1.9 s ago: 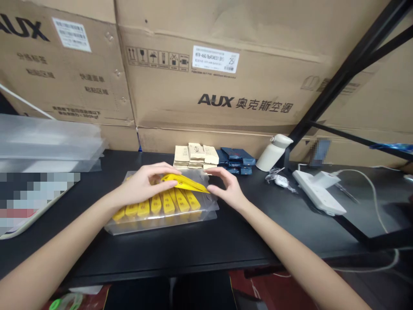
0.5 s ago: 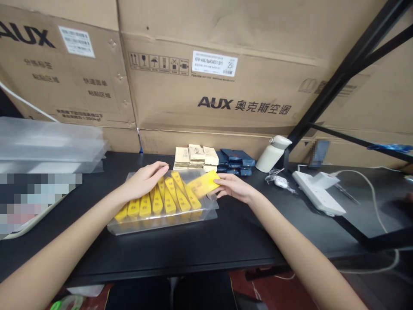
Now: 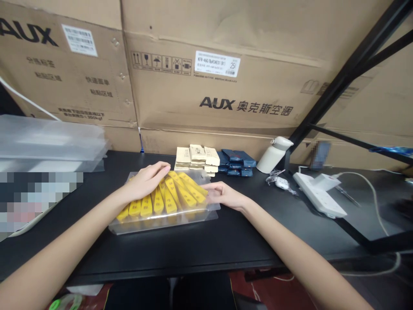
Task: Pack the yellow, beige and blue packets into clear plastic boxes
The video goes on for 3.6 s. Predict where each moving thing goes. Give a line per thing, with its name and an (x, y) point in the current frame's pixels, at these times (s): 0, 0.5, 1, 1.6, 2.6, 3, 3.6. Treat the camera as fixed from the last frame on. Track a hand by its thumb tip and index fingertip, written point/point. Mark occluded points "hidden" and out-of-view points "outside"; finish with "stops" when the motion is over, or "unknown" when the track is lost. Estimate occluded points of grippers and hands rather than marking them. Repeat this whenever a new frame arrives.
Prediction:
clear plastic box of yellow packets: (165, 202) (161, 213) (165, 216) (166, 218) (181, 188) (187, 174) (203, 155)
yellow packet: (194, 187) (193, 209) (197, 212) (200, 218) (190, 162) (188, 152) (203, 135)
left hand: (170, 166)/(172, 169) (173, 178)/(174, 177) (175, 177)/(177, 180) (177, 176)/(179, 181) (159, 160)/(162, 154) (173, 166)/(167, 153) (183, 142)/(186, 119)
right hand: (206, 202)/(197, 188) (204, 204)/(195, 200) (193, 207)/(187, 184) (190, 207)/(185, 192) (171, 142)/(167, 143) (171, 130)/(157, 138) (220, 133)/(218, 131)

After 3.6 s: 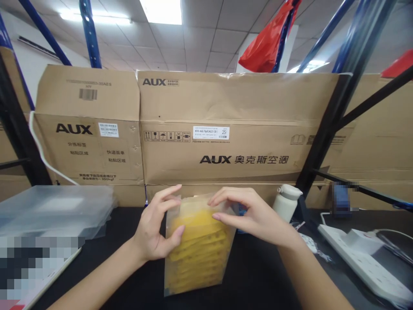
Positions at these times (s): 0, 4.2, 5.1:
clear plastic box of yellow packets: (199, 245) (208, 225) (204, 231)
yellow packet: (199, 218) (209, 224) (208, 224)
left hand: (180, 222)/(182, 203) (202, 251)/(206, 223) (193, 235)/(206, 226)
right hand: (215, 218)/(213, 212) (215, 239)/(201, 209) (216, 211)/(212, 210)

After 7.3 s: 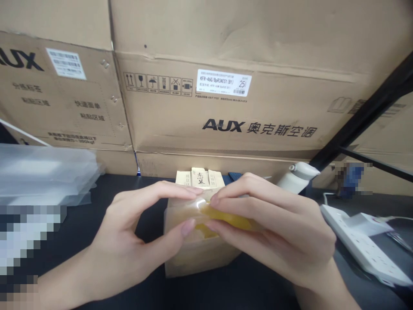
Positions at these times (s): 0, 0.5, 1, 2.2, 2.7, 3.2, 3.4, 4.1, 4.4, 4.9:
clear plastic box of yellow packets: (203, 234) (202, 234) (202, 234) (202, 238) (205, 241) (206, 242) (207, 242) (206, 241) (204, 239) (203, 238)
left hand: (185, 220)/(198, 199) (185, 219)/(192, 197) (183, 218)/(193, 198) (184, 222)/(194, 207) (186, 227)/(200, 221) (187, 229)/(201, 222) (186, 232)/(202, 225) (182, 223)/(197, 221) (181, 220)/(196, 216) (181, 219)/(196, 216)
right hand: (215, 216)/(211, 223) (215, 210)/(213, 219) (216, 209)/(205, 211) (219, 227)/(201, 238) (221, 223)/(204, 236) (219, 226)/(208, 242) (220, 225)/(209, 243) (215, 225)/(201, 232) (214, 229)/(196, 227) (213, 226)/(194, 227)

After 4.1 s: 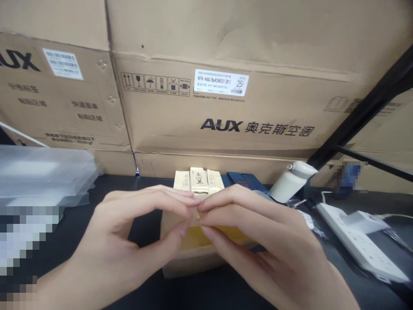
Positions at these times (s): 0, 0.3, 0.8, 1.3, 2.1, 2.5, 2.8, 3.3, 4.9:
clear plastic box of yellow packets: (201, 239) (200, 237) (198, 237) (198, 236) (198, 234) (197, 234) (195, 234) (201, 228) (191, 230)
left hand: (179, 222)/(193, 219) (178, 219)/(192, 214) (177, 219)/(192, 215) (179, 213)/(194, 213) (173, 218)/(196, 209) (177, 212)/(201, 200) (176, 208)/(202, 192) (169, 216)/(190, 204) unknown
right hand: (211, 224)/(197, 231) (209, 227)/(191, 225) (208, 224)/(190, 226) (208, 222)/(191, 231) (206, 229)/(192, 230) (206, 230)/(189, 226) (207, 234)/(192, 241) (238, 185)/(241, 182) (221, 194)/(217, 174)

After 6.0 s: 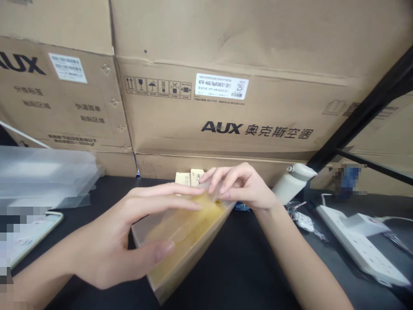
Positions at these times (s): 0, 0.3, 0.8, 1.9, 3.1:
left hand: (169, 234)/(199, 206) (170, 232)/(201, 207) (172, 232)/(203, 207) (174, 272)/(203, 219) (164, 260)/(199, 217)
right hand: (219, 200)/(220, 194) (222, 203)/(224, 200) (223, 200)/(225, 198) (239, 210)/(237, 210) (228, 212)/(225, 210)

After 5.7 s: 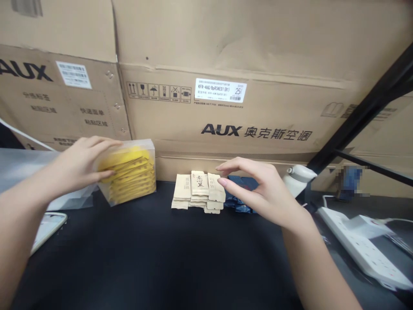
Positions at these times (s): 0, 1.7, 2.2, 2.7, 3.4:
clear plastic box of yellow packets: (128, 172) (137, 165) stops
yellow packet: (128, 155) (135, 150) stops
empty clear plastic box: (29, 171) hidden hidden (190, 178) (180, 251)
right hand: (221, 181)/(219, 175) (224, 178)/(223, 175) (231, 168)/(220, 156) (219, 184)/(212, 142) (207, 234)/(184, 209)

